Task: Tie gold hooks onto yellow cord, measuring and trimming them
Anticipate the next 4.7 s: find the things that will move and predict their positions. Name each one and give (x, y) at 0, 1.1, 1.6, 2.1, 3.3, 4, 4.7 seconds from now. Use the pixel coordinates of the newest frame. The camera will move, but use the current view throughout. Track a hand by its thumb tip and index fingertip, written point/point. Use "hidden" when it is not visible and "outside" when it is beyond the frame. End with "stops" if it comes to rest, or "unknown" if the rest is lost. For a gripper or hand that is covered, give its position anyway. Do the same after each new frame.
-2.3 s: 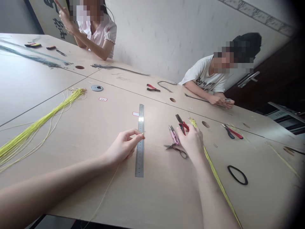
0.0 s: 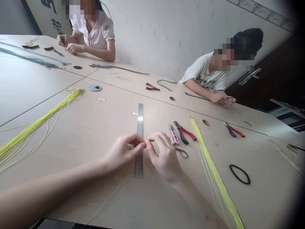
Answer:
steel ruler: (140, 139) (140, 141) (133, 177) (134, 189) outside (209, 143) (196, 145)
single yellow cord with gold hook: (145, 143) (141, 136) (138, 133) (141, 133) (140, 134) (139, 139) (137, 144)
left hand: (145, 142)/(145, 148) (140, 137)/(139, 142) (138, 131)/(139, 136) (140, 135)/(141, 139) (140, 136)/(139, 141) (139, 140)/(135, 148) (137, 144)/(133, 154)
right hand: (149, 141)/(146, 145) (141, 154)/(135, 145) (135, 166)/(129, 159) outside (186, 225)/(180, 218) (175, 142)/(171, 139) (176, 147)/(170, 146)

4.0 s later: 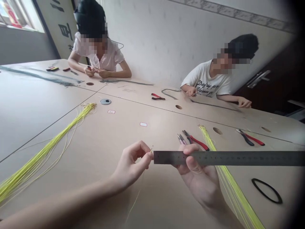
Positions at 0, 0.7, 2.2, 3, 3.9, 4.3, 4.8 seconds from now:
steel ruler: (226, 158) (213, 161) (207, 163) (200, 165) (196, 166) (196, 166) (194, 171)
single yellow cord with gold hook: (152, 152) (151, 158) (157, 160) (157, 165) stops
left hand: (152, 152)/(148, 161) (151, 157)/(148, 168) (161, 162)/(154, 170) (157, 168)/(147, 175) (160, 166)/(152, 177) stops
right hand: (189, 155)/(184, 152) (191, 161)/(184, 160) (183, 162)/(184, 159) (184, 167)/(184, 166) (184, 167)/(185, 166) (183, 168)/(184, 166) (185, 170)/(185, 170)

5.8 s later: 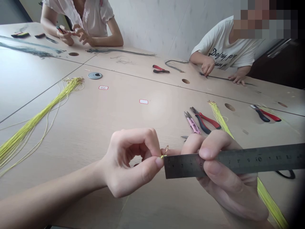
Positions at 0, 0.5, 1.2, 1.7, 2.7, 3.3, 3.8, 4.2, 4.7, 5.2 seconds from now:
left hand: (163, 159)/(151, 171) (161, 159)/(152, 171) (161, 160)/(150, 173) (160, 162)/(148, 172) (160, 163)/(147, 171) (161, 164)/(149, 170) (159, 164)/(148, 172) (158, 161)/(149, 171) stops

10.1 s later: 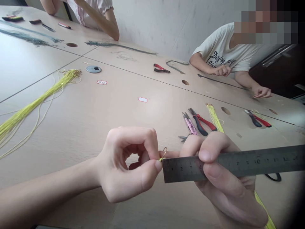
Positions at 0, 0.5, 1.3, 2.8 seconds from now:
steel ruler: hidden hidden (234, 164) (157, 136)
single yellow cord with gold hook: (161, 160) (161, 160) (161, 159) (144, 117)
left hand: (155, 165)/(144, 172) (155, 166)/(144, 173) (157, 167)/(144, 173) (146, 117)/(141, 125)
right hand: (209, 162)/(211, 164) (205, 161)/(204, 162) (204, 162)/(208, 163) (151, 137)/(166, 153)

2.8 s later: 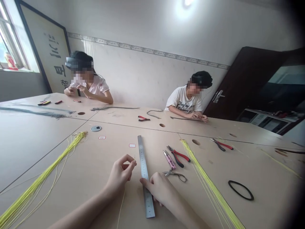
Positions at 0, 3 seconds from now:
single yellow cord with gold hook: (134, 161) (126, 212)
left hand: (136, 161)/(133, 167) (121, 204)/(122, 207)
right hand: (142, 178)/(155, 190) (139, 158)/(135, 160)

